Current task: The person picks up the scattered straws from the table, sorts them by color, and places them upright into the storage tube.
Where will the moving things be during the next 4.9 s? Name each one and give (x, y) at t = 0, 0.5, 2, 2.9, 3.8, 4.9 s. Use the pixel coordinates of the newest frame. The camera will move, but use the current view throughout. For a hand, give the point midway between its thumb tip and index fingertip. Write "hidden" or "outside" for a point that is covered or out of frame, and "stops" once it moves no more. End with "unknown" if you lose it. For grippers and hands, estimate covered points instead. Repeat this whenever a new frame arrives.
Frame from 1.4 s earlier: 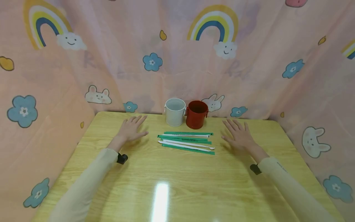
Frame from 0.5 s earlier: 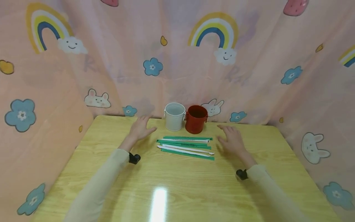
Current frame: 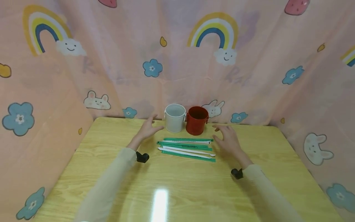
white paper-wrapped straw: (189, 150) (189, 150) (189, 150) (189, 151) (194, 143) (190, 122)
left hand: (166, 119) (169, 117) (175, 116) stops
right hand: (218, 130) (209, 131) (193, 148) (192, 150) (198, 143) (194, 122)

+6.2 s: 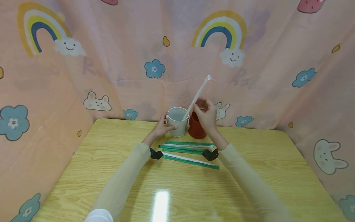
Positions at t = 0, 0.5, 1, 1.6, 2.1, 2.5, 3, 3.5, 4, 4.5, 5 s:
white paper-wrapped straw: (196, 97) (194, 102) (192, 105) (187, 108) (185, 109) (181, 114) (185, 111) stops
right hand: (199, 102) (198, 105) (195, 108) (191, 110) (190, 111) (189, 111) (195, 110) (193, 118) (194, 125) (195, 133) (193, 141)

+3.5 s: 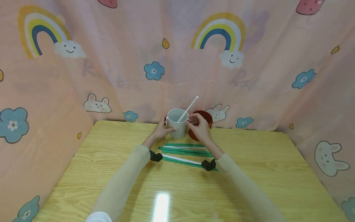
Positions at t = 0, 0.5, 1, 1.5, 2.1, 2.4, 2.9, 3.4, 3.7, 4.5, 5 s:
white paper-wrapped straw: (186, 160) (186, 160) (186, 160) (186, 160) (186, 160) (186, 160) (187, 159) (188, 157) (188, 157) (193, 152) (195, 149)
right hand: (192, 120) (194, 126) (195, 135) (193, 142) (190, 153) (189, 156) (191, 157) (191, 156) (191, 156) (196, 152) (198, 148)

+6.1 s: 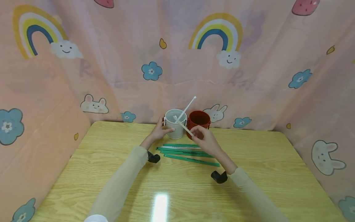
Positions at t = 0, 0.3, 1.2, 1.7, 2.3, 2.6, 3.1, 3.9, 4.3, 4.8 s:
white paper-wrapped straw: (194, 136) (194, 131) (197, 114) (199, 104) (203, 98) (201, 99) (193, 106) (191, 109) (190, 109) (184, 112)
right hand: (196, 135) (197, 130) (201, 115) (202, 108) (205, 102) (202, 102) (197, 107) (195, 110) (194, 111) (193, 113)

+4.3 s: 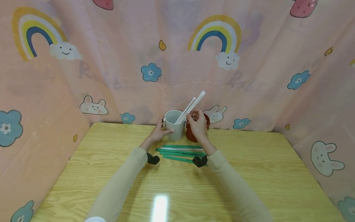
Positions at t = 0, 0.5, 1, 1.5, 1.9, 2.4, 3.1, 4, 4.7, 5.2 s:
white paper-wrapped straw: (184, 149) (184, 149) (184, 149) (184, 149) (184, 149) (184, 149) (184, 149) (184, 149) (188, 150) (193, 146)
right hand: (193, 112) (192, 114) (192, 116) (192, 124) (191, 130) (191, 136) (190, 142) (189, 147) (190, 148) (196, 145)

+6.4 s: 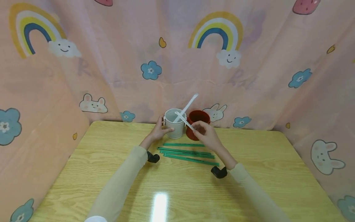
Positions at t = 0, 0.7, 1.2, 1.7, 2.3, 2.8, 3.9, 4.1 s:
white paper-wrapped straw: (193, 129) (190, 116) (189, 105) (187, 100) (188, 102) (186, 110) stops
right hand: (197, 129) (195, 116) (194, 107) (191, 101) (192, 103) (190, 110) (200, 113) (203, 113)

